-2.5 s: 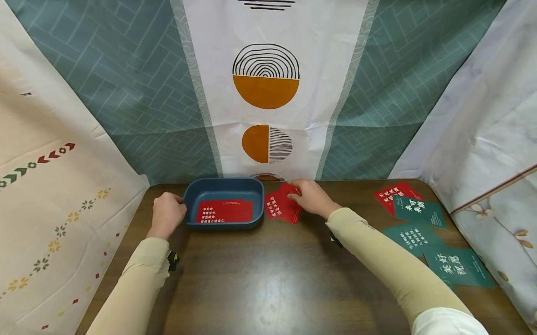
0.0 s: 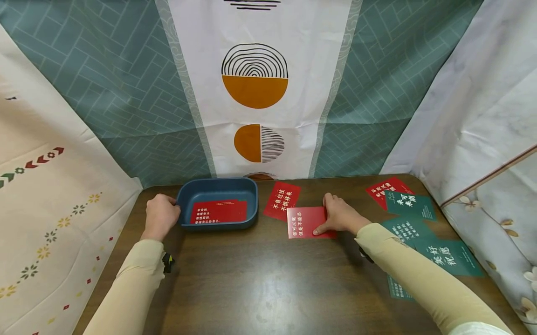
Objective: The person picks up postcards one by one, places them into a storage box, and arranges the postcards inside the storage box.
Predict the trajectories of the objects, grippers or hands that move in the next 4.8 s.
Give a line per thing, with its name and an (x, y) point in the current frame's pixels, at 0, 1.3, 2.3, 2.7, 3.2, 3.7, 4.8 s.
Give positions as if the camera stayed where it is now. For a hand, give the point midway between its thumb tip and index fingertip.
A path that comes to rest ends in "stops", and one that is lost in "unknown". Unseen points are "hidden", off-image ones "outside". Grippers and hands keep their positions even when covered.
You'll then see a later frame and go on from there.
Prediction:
red postcard reading 你可以哭 但是不能怂: (310, 222) (310, 220) (308, 215) (308, 208) (307, 198) (300, 192) (261, 183)
right hand: (316, 219) (321, 214) (323, 215) (322, 205) (321, 195) (315, 187) (278, 181)

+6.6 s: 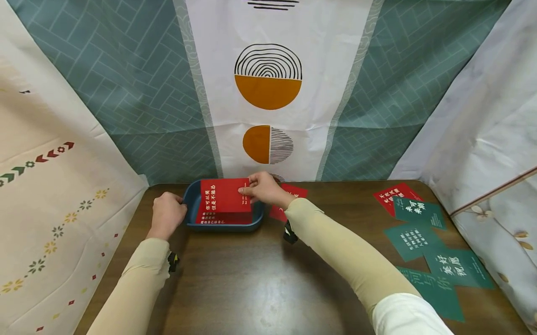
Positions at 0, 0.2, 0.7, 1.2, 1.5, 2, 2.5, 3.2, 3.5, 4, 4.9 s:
red postcard reading 你可以哭 但是不能怂: (226, 195) (224, 196) (223, 204) (222, 209) (222, 210) (223, 211) stops
right hand: (242, 193) (238, 193) (231, 194) (231, 201) (234, 203) (237, 205) (235, 191) (280, 177) (287, 188) (287, 193) (293, 201)

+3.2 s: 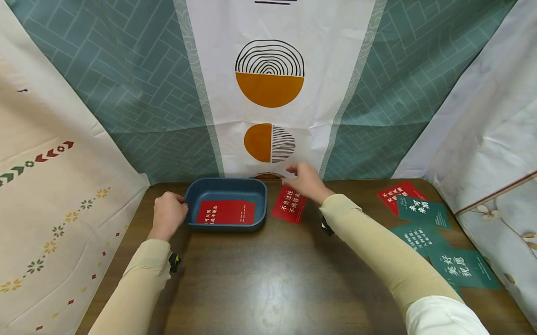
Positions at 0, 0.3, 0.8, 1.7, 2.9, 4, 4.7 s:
red postcard reading 不负过往 不惧将来: (290, 204) (290, 204) (292, 201) (295, 206) (311, 216) (325, 221) (331, 207)
right hand: (282, 176) (289, 187) (289, 192) (294, 200) (311, 201) (327, 202) (334, 191)

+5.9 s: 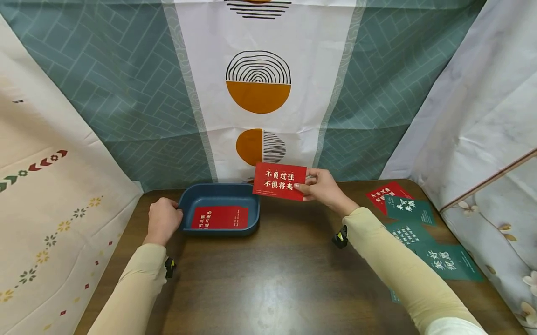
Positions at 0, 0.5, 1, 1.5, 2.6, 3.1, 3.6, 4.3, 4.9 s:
red postcard reading 不负过往 不惧将来: (279, 181) (257, 183) (238, 185) (223, 197) (216, 214) stops
right hand: (294, 182) (271, 184) (251, 187) (236, 200) (229, 207) (230, 212) (231, 213) (257, 187) (326, 188)

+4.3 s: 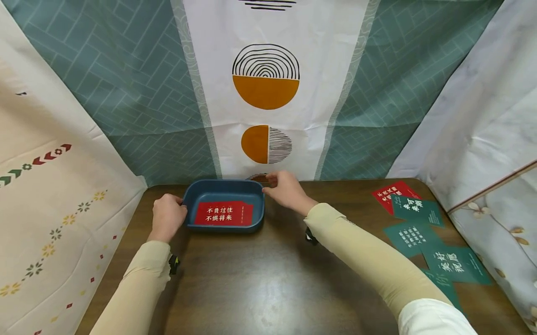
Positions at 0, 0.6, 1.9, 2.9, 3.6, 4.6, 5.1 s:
red postcard reading 不畏风雨 无惧险阻: (394, 195) (394, 195) (357, 195) (317, 210) (316, 210) (318, 207) (318, 205)
green postcard reading 未来可期: (417, 210) (417, 210) (387, 207) (347, 210) (359, 220) stops
right hand: (262, 184) (332, 186) (331, 209) (302, 199) (309, 203) (313, 194) (317, 186)

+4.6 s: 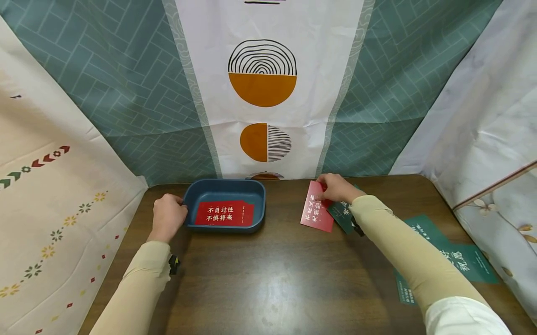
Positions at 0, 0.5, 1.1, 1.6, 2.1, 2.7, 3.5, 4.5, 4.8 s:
red postcard reading 不畏风雨 无惧险阻: (319, 206) (318, 203) (322, 201) (327, 197) (319, 184) (291, 174) (246, 179) (223, 202) (218, 209)
right hand: (314, 192) (317, 184) (324, 181) (328, 179) (324, 172) (307, 170) (263, 176) (234, 197) (232, 204)

